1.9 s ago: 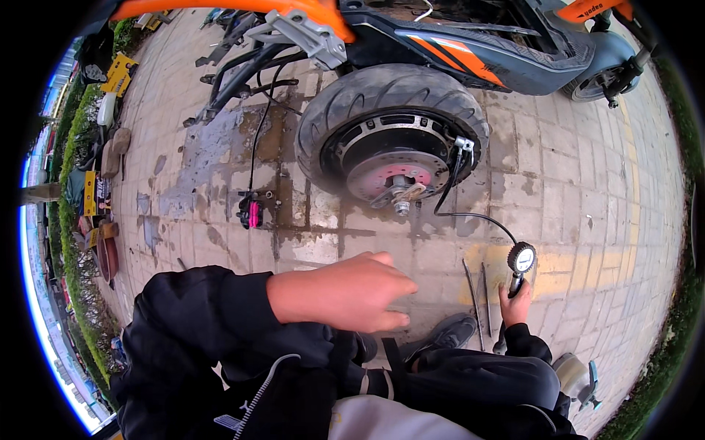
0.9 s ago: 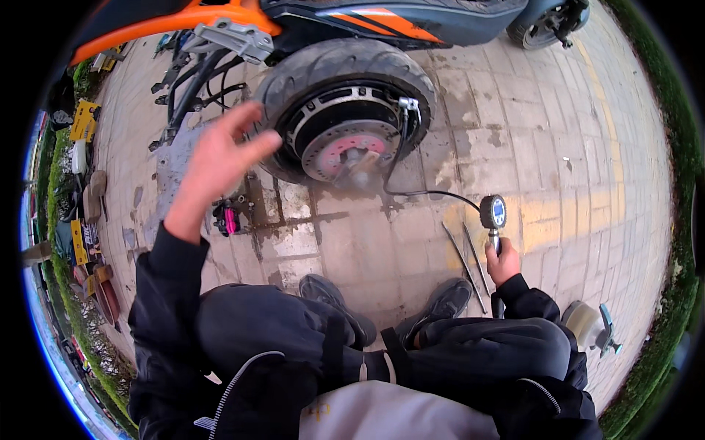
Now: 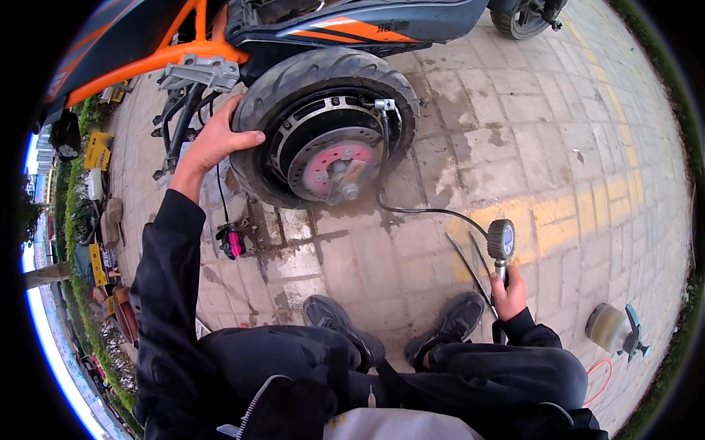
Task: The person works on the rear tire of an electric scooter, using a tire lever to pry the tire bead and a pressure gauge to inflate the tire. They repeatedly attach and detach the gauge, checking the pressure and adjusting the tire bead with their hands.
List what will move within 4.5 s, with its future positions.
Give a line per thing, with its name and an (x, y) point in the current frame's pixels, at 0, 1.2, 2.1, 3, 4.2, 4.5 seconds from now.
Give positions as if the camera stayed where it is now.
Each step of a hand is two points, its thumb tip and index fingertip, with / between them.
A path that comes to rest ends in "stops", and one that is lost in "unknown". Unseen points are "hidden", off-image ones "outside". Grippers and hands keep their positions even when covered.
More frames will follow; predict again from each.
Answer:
tire pressure gauge with hose: (501, 242) (496, 245) (495, 245) (516, 242) (510, 255) (518, 257)
left hand: (260, 137)/(250, 98) (287, 122)/(266, 86) (289, 127)/(271, 89) (271, 139)/(259, 93) (259, 162)/(223, 116) (261, 170)/(230, 126)
right hand: (493, 276)/(498, 275) (490, 279)/(497, 276) (490, 278)/(496, 275) (509, 269)/(519, 265) (496, 279)/(514, 277) (509, 274)/(523, 275)

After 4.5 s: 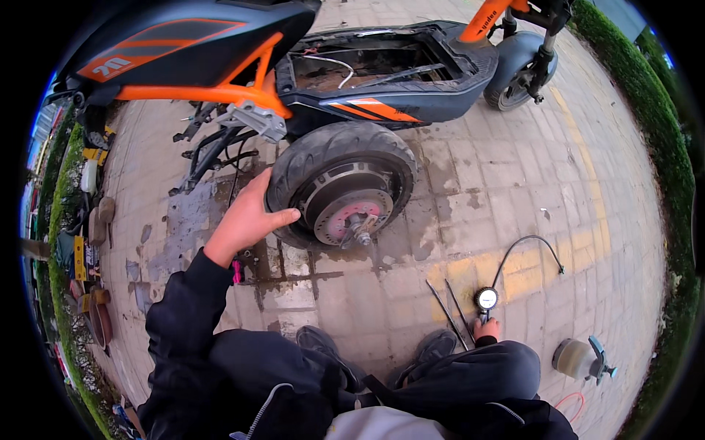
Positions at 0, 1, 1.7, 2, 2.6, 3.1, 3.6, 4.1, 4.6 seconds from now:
left hand: (293, 214)/(264, 169) (330, 335)/(323, 270) (305, 333)/(304, 271) (331, 309)/(327, 273) (142, 435)/(143, 430) outside (48, 224)/(48, 222) (116, 128)/(119, 125) (134, 132)/(139, 133)
right hand: (478, 316)/(491, 316) (396, 174)/(399, 171) (383, 170)/(382, 172) (401, 173)/(411, 173) (470, 265)/(479, 327) (62, 259)/(73, 228) (81, 152)/(88, 150) (183, 128)/(186, 132) (227, 133)/(231, 135)

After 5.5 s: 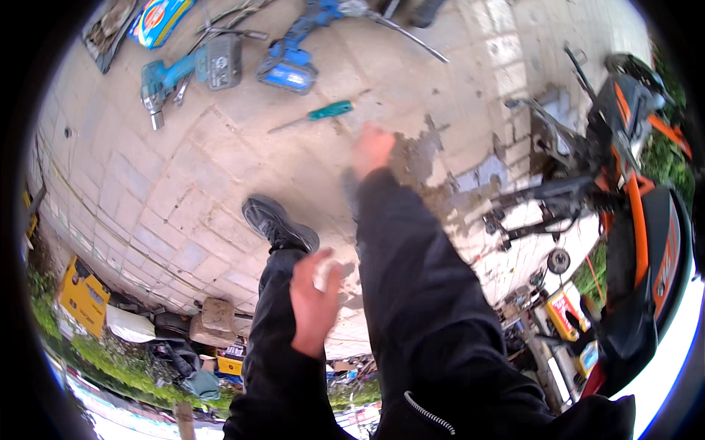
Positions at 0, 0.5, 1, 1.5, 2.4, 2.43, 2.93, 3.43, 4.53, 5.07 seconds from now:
small valve core tool: (364, 287) outside hidden hidden hidden hidden hidden outside outside (532, 430)
left hand: (320, 272)/(314, 260) outside outside outside outside outside outside outside outside (534, 433)/(532, 431)
right hand: (348, 131)/(343, 146) outside outside outside outside outside outside outside outside (531, 431)/(529, 429)

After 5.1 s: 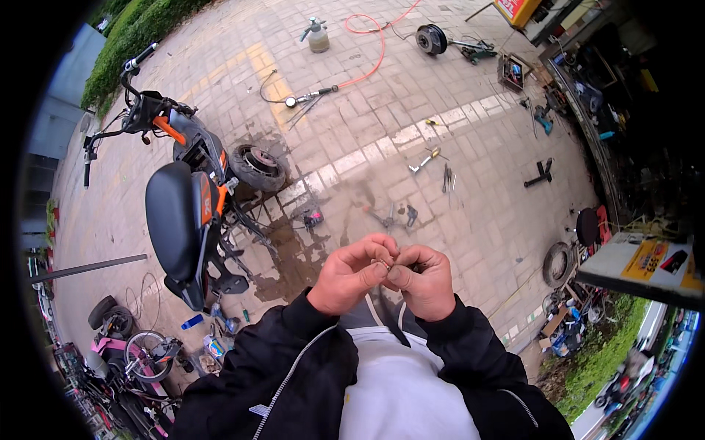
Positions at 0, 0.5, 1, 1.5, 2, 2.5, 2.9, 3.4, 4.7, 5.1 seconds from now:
small valve core tool: (393, 264) (368, 70) (309, 47) (236, 58) (224, 76) (245, 106) (247, 135) (247, 143) stops
left hand: (384, 272)/(387, 268) (360, 71)/(362, 73) (280, 60)/(283, 59) (228, 70)/(231, 67) (219, 89)/(221, 87) (242, 115)/(244, 113) (247, 143)/(246, 142) (247, 152)/(246, 152) (248, 154)/(246, 153) (247, 159)/(244, 156)
right hand: (390, 271)/(392, 270) (366, 77)/(367, 82) (306, 50)/(303, 55) (238, 58)/(235, 57) (225, 77)/(219, 77) (246, 106)/(246, 106) (248, 136)/(247, 137) (248, 145)/(246, 146) stops

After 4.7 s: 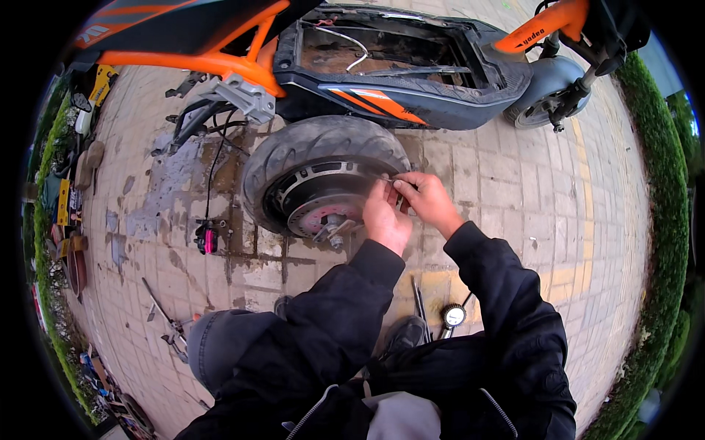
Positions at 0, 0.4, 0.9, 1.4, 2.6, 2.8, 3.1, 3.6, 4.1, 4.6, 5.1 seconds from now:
left hand: (379, 179)/(386, 176) (373, 172)/(385, 166) (389, 168)/(399, 169) (391, 168)/(400, 167) (392, 169)/(401, 169) (387, 169)/(397, 168) (390, 171)/(401, 173) (375, 174)/(385, 173) stops
right hand: (398, 185)/(396, 184) (393, 183)/(393, 177) (407, 179)/(406, 177) (405, 177)/(410, 182) (406, 167)/(407, 184) (401, 172)/(408, 177) (405, 179)/(405, 186) (392, 184)/(398, 182) stops

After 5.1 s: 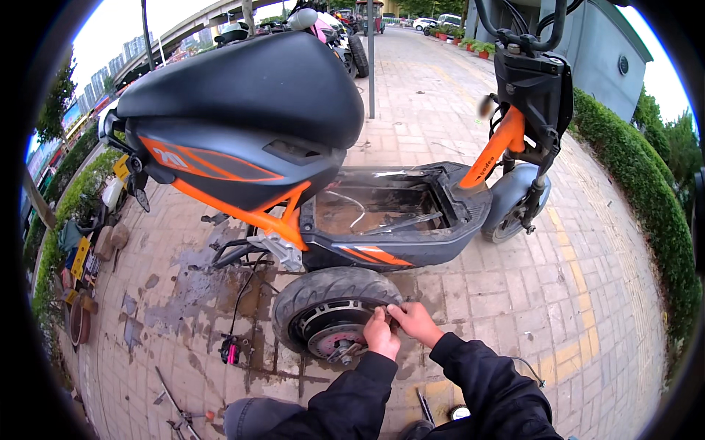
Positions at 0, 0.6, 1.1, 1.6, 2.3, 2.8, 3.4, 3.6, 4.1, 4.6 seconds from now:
left hand: (377, 308)/(385, 307) (376, 309)/(384, 307) (378, 308)/(385, 306) (379, 309)/(385, 307) (374, 307)/(384, 305) (371, 306)/(380, 306) (382, 307)/(392, 306) (382, 306)/(391, 306) (413, 330)/(414, 328) (404, 395)/(405, 389)
right hand: (391, 311)/(393, 318) (391, 310)/(394, 312) (392, 306)/(396, 316) (391, 306)/(394, 318) (393, 316)/(397, 312) (393, 317)/(393, 311) (392, 306)/(394, 314) (390, 307)/(394, 313) (453, 309)/(453, 319) (517, 427)/(513, 430)

